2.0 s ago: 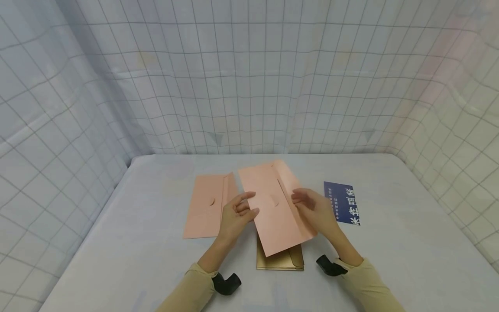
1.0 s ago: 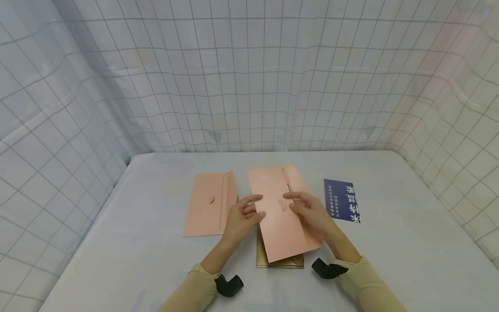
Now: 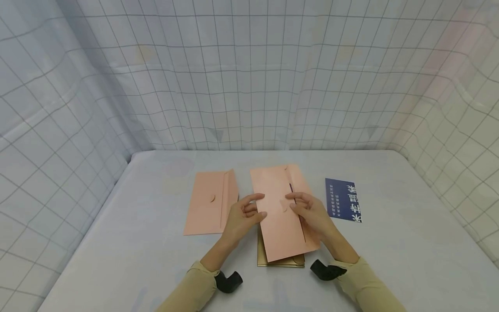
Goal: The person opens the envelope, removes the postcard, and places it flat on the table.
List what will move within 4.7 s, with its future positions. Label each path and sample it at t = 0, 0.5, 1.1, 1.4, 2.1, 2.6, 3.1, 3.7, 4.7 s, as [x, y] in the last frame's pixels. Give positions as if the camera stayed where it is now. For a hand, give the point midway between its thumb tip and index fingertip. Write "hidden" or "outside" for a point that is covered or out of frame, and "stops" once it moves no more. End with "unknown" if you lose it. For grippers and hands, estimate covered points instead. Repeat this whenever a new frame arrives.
pink envelope: [283, 211] [282, 211] [281, 211] [281, 211] [276, 209] [275, 208] [272, 207] [269, 206] [262, 203]
left hand: [258, 205] [256, 203] [254, 203] [254, 204] [248, 201] [247, 200] [244, 199] [241, 197] [234, 194]
right hand: [279, 200] [279, 200] [279, 200] [280, 200] [285, 198] [286, 197] [288, 197] [290, 196] [294, 194]

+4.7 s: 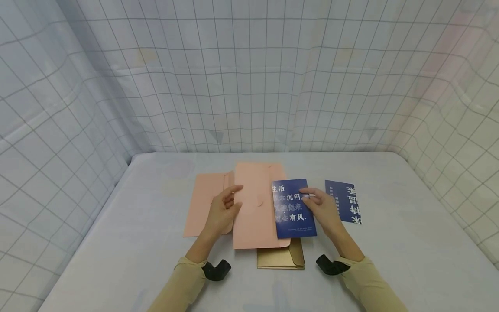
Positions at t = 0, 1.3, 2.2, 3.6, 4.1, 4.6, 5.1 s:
pink envelope: [262, 205] [244, 197] [234, 193] [219, 193] [216, 194] stops
blue postcard with white lettering: [293, 208] [303, 202] [311, 199] [326, 196] [332, 195] [337, 195] [341, 198]
left hand: [234, 196] [216, 187] [207, 185] [192, 185] [189, 185] stops
right hand: [294, 195] [306, 190] [313, 188] [329, 186] [335, 186] [342, 186] [344, 190]

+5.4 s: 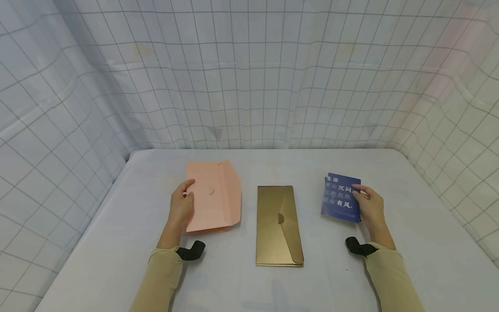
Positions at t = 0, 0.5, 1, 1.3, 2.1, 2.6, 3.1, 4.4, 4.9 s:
left hand: [185, 186] [185, 188] [186, 192] [186, 193] [187, 193] [188, 191] [201, 184] [222, 189] [231, 194]
right hand: [345, 189] [346, 191] [350, 191] [353, 191] [354, 190] [350, 186] [344, 184] [330, 185] [318, 188]

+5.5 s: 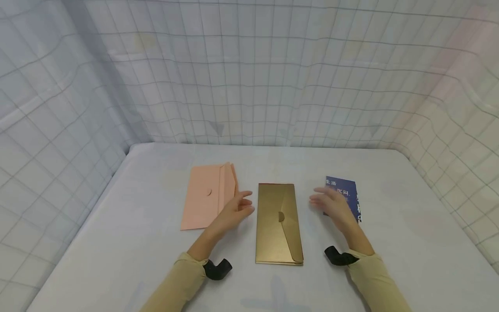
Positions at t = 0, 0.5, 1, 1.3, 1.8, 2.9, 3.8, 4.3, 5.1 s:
gold envelope: [278, 222] [278, 222] [278, 222] [279, 222] [279, 222] [275, 218] [274, 214] stops
left hand: [244, 200] [249, 204] [250, 205] [251, 205] [251, 205] [257, 208] [257, 204] [254, 202] [253, 203]
right hand: [307, 193] [298, 197] [294, 200] [293, 201] [286, 206] [281, 202] [274, 202] [277, 197] [281, 193]

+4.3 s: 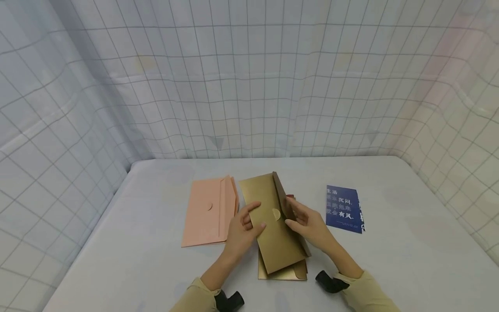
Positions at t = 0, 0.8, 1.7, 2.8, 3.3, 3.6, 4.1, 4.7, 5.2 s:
gold envelope: [274, 222] [273, 222] [277, 221] [278, 220] [278, 221] [279, 223] [285, 226] stops
right hand: [278, 208] [281, 203] [295, 198] [295, 200] [287, 202] [284, 203] [279, 207] stops

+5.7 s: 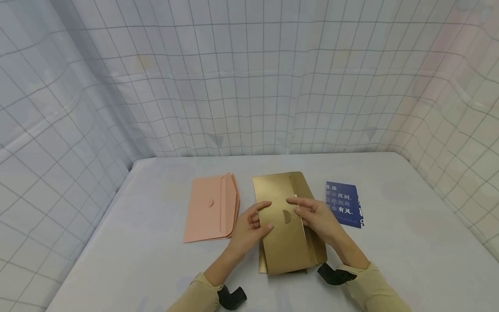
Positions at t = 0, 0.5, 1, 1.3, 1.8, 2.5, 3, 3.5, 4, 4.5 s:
gold envelope: [287, 221] [287, 222] [284, 221] [282, 219] [282, 221] [281, 220] [277, 218] [276, 217] [273, 217] [270, 216]
white postcard with gold lettering: [296, 203] [297, 204] [299, 217] [300, 225] [301, 225] [299, 225] [299, 223] stops
left hand: [264, 214] [264, 214] [261, 212] [260, 211] [259, 212] [258, 212] [253, 210] [252, 209] [249, 208] [245, 208]
right hand: [283, 204] [283, 205] [285, 202] [287, 201] [287, 202] [288, 203] [292, 201] [293, 200] [295, 200] [298, 198]

